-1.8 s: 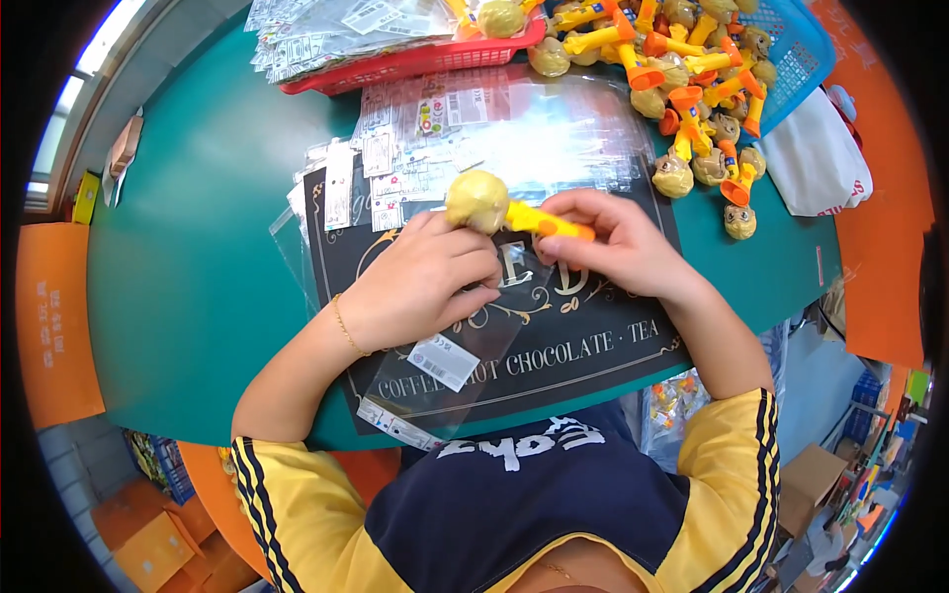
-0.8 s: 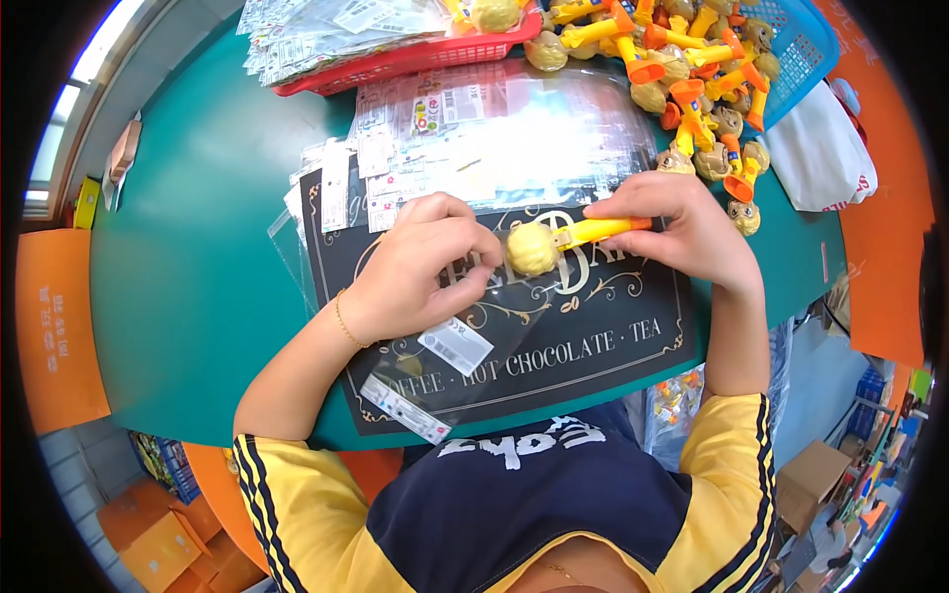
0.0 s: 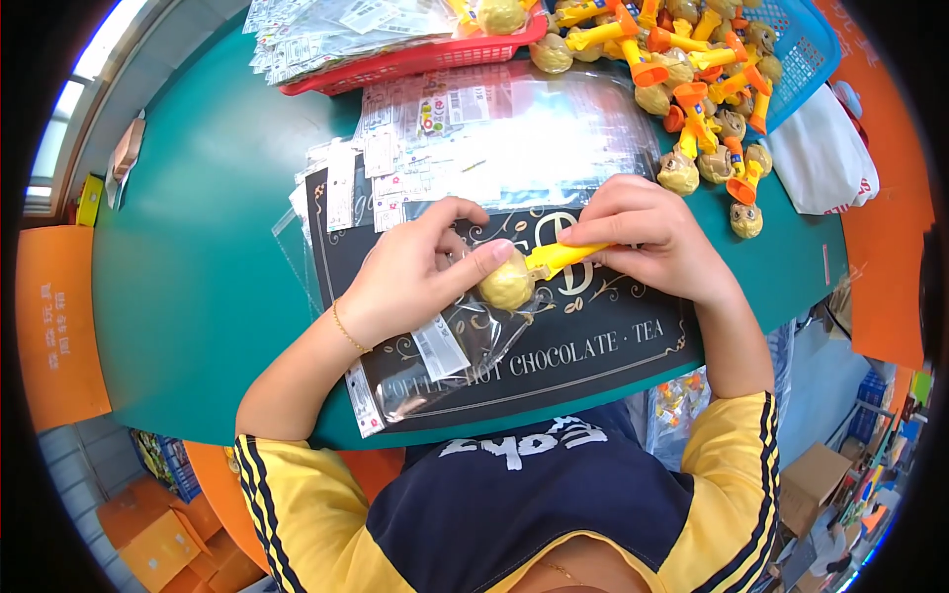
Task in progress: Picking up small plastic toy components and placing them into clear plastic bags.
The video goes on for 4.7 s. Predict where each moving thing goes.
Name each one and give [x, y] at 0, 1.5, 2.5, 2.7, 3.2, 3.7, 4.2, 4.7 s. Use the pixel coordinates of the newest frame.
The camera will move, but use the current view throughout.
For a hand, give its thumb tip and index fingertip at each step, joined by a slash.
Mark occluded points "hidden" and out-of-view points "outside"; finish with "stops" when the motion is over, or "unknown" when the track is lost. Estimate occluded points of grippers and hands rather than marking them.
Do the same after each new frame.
yellow doll-head toy with orange base: [549, 261] [496, 300] [489, 308] [488, 303] [495, 330] [520, 344] [531, 346] [546, 312]
clear plastic bag with barcode label: [437, 347] [446, 350] [475, 334] [473, 332] [481, 343] [506, 358] [517, 363] [538, 327]
left hand: [496, 255]/[479, 224] [482, 216]/[487, 226] [488, 216]/[506, 218] [489, 213]/[505, 219] [482, 220]/[496, 224] [494, 219]/[517, 215] [518, 262]/[529, 245] [475, 216]/[493, 215]
right hand: [593, 260]/[570, 237] [556, 279]/[521, 220] [549, 273]/[535, 259] [543, 285]/[535, 249] [532, 269]/[528, 274] [536, 261]/[531, 239] [546, 256]/[539, 236] [749, 218]/[749, 219]

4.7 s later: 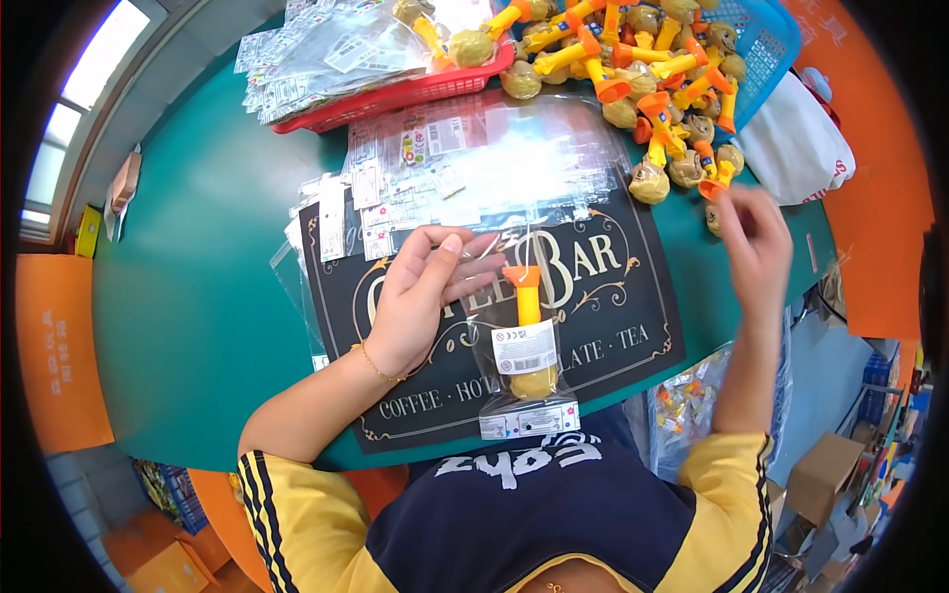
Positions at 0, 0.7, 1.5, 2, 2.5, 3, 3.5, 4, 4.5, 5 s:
yellow doll-head toy with orange base: [529, 326] [534, 328] [527, 326] [525, 316] [522, 319] [519, 312] [510, 321] [513, 325] [518, 336] [517, 335]
left hand: [455, 240]/[473, 238] [453, 236]/[472, 231] [496, 278]/[497, 267] [480, 261]/[485, 260] [487, 268]/[490, 270] [468, 261]/[465, 268] [481, 260]/[488, 252] [485, 275]/[488, 266] stops
right hand: [722, 216]/[723, 216] [648, 412]/[647, 407] [551, 260]/[550, 259] [554, 248]/[553, 249] [552, 252]/[553, 251] [547, 256]/[540, 244] [547, 270]/[546, 265] [548, 272]/[557, 270] [547, 283]/[557, 276] [545, 266]/[552, 267]

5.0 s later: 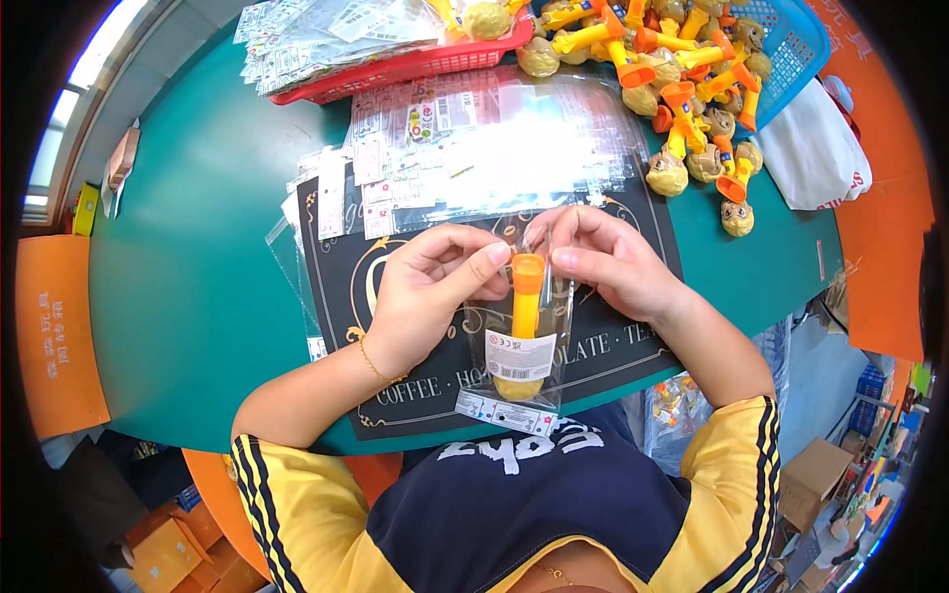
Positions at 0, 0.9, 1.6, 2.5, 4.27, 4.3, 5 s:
yellow doll-head toy with orange base: [523, 326] [529, 316] [523, 313] [512, 310] [533, 299] [534, 299] [543, 305]
clear plastic bag with barcode label: [519, 335] [526, 332] [518, 329] [502, 325] [527, 311] [528, 312] [537, 321]
left hand: [495, 254]/[500, 246] [479, 243]/[490, 230] [465, 235]/[466, 249] [458, 224]/[456, 205] [475, 243]/[486, 242] [476, 245]/[488, 244] [486, 245]/[505, 247]
right hand: [557, 256]/[564, 257] [567, 239]/[544, 227] [579, 260]/[574, 278] [590, 266]/[585, 281] [589, 216]/[558, 224] [580, 224]/[556, 235] [563, 280]/[537, 235]

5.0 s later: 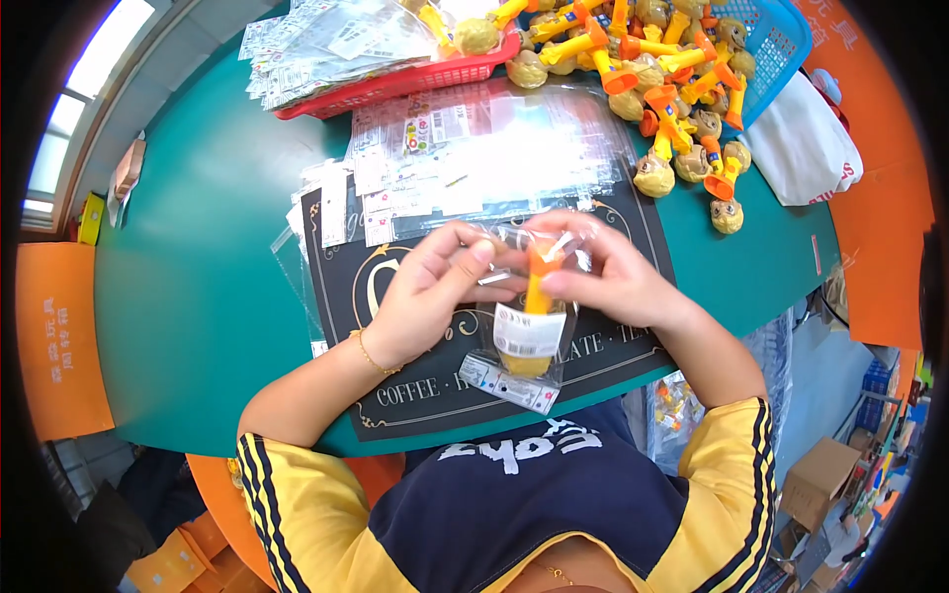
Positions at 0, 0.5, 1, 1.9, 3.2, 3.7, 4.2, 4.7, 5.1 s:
yellow doll-head toy with orange base: [535, 304] [693, 401] hidden hidden hidden hidden hidden hidden hidden
clear plastic bag with barcode label: [529, 319] [687, 407] hidden hidden hidden hidden hidden hidden hidden
yellow doll-head toy with orange base: [663, 145] [663, 145] [663, 145] [616, 159] [575, 269] [557, 275] [538, 297] [537, 331] [529, 260]
clear plastic bag with white header: hidden hidden [484, 159] [511, 335] [469, 364] [465, 359] [479, 367] [484, 385] [509, 337]
left hand: [480, 248]/[498, 249] [456, 221]/[461, 178] [486, 161]/[480, 118] [525, 336]/[553, 305] [501, 289]/[504, 276] [504, 290]/[483, 234] [507, 268]/[526, 257] [519, 279]/[545, 275] [519, 209]/[537, 194]
right hand: [553, 279]/[529, 238] [701, 412]/[691, 396] [672, 419]/[669, 398] [620, 172]/[604, 134] [587, 288]/[569, 255] [568, 296]/[561, 263] [560, 302]/[547, 277] [558, 340]/[538, 316] [580, 234]/[559, 184]

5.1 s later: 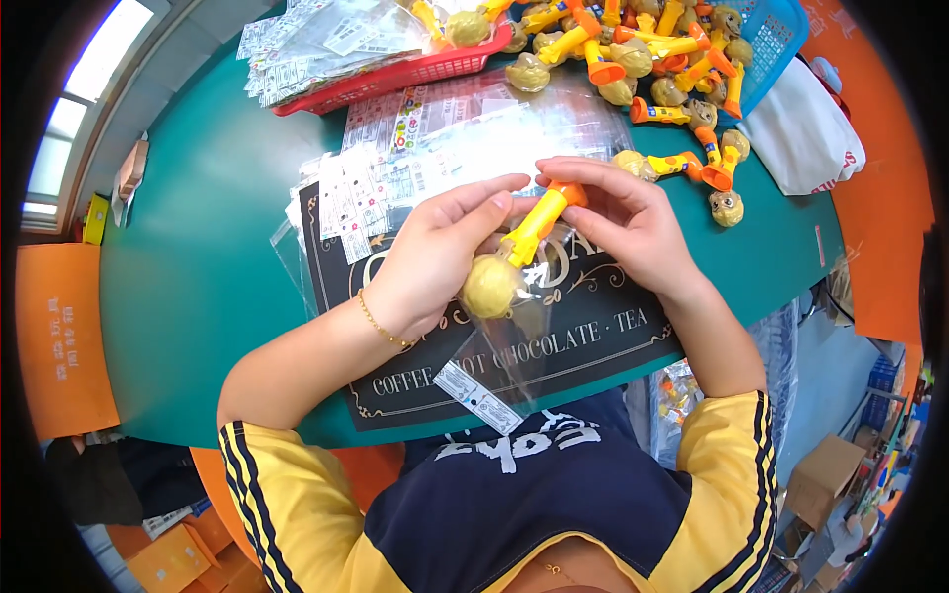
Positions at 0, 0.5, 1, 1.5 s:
yellow doll-head toy with orange base: [520, 248] [529, 244] [520, 277] [517, 300]
left hand: [509, 196]/[529, 182] [533, 164]/[539, 152] [531, 172]/[542, 165] [539, 191]/[551, 183]
right hand: [572, 220]/[549, 171] [578, 206]/[558, 164] [563, 230]/[545, 201] [554, 253]/[540, 236]

